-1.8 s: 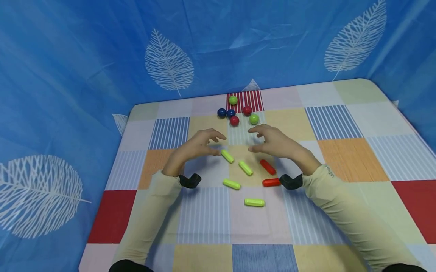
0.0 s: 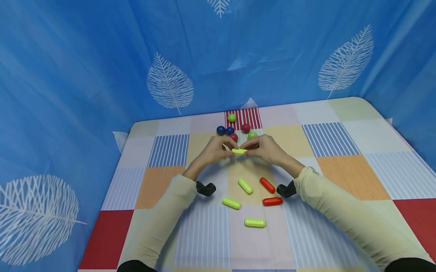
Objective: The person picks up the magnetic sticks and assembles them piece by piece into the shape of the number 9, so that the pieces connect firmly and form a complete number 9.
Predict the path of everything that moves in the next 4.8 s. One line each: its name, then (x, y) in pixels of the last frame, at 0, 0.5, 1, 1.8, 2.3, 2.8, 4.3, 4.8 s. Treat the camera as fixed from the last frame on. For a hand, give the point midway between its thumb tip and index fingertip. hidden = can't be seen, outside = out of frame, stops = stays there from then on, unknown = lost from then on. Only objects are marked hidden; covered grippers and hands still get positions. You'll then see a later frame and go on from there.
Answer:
lime green magnetic ball: (253, 134) (253, 134) (253, 134) (253, 134) (253, 134) (252, 136) (266, 145) (257, 151)
right hand: (244, 151) (244, 152) (245, 156) (245, 156) (256, 125) (253, 133) (266, 145) (257, 150)

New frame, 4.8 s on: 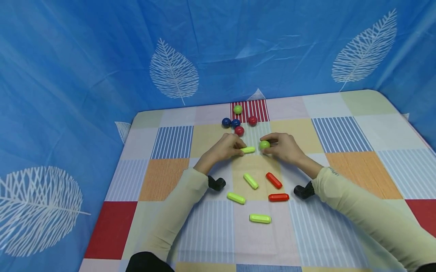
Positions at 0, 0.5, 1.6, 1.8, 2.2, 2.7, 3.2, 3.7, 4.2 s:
left hand: (247, 151) (248, 150) (248, 147) (248, 147) (248, 148) (244, 139) (229, 117) (231, 121) (230, 122)

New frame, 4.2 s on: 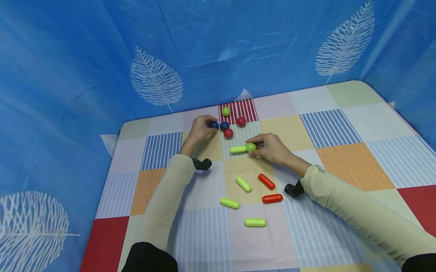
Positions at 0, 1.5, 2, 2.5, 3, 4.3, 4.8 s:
dark blue magnetic ball: (214, 126) (221, 152) stops
left hand: (218, 125) (225, 152) (228, 151) (228, 151) (228, 151) (249, 188) (247, 187)

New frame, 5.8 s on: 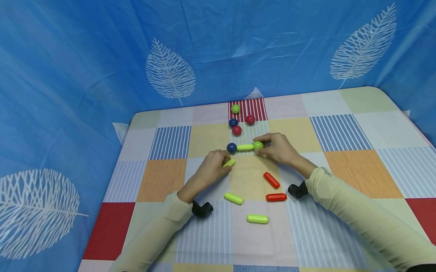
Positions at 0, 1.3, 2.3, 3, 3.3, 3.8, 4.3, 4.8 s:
left hand: (233, 164) (232, 156) (235, 159) (235, 144) (235, 144) (235, 144) (230, 124) (241, 103)

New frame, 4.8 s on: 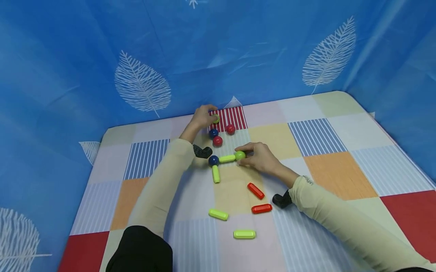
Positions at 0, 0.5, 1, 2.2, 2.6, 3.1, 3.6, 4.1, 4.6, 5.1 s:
lime green magnetic ball: (215, 119) (217, 118) (196, 126) (169, 181) (178, 194) (202, 193) (212, 189) stops
left hand: (219, 112) (220, 117) (198, 126) (173, 179) (182, 193) (208, 192) (217, 189) stops
right hand: (238, 156) (239, 156) (238, 156) (237, 155) (237, 155) (236, 154) (220, 151) (213, 157) stops

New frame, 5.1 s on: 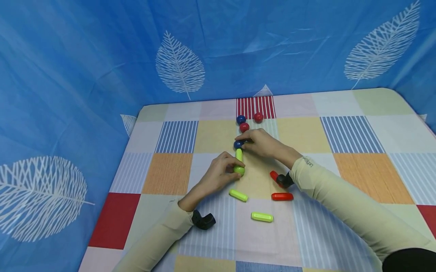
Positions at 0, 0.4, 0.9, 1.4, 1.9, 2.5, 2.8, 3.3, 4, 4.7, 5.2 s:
left hand: (244, 173) (244, 172) (247, 171) (248, 170) (247, 171) (240, 142) stops
right hand: (241, 143) (257, 138) (265, 144) (266, 144) (265, 144) (265, 144) (265, 145) (265, 144) (281, 152) (279, 179) (278, 173)

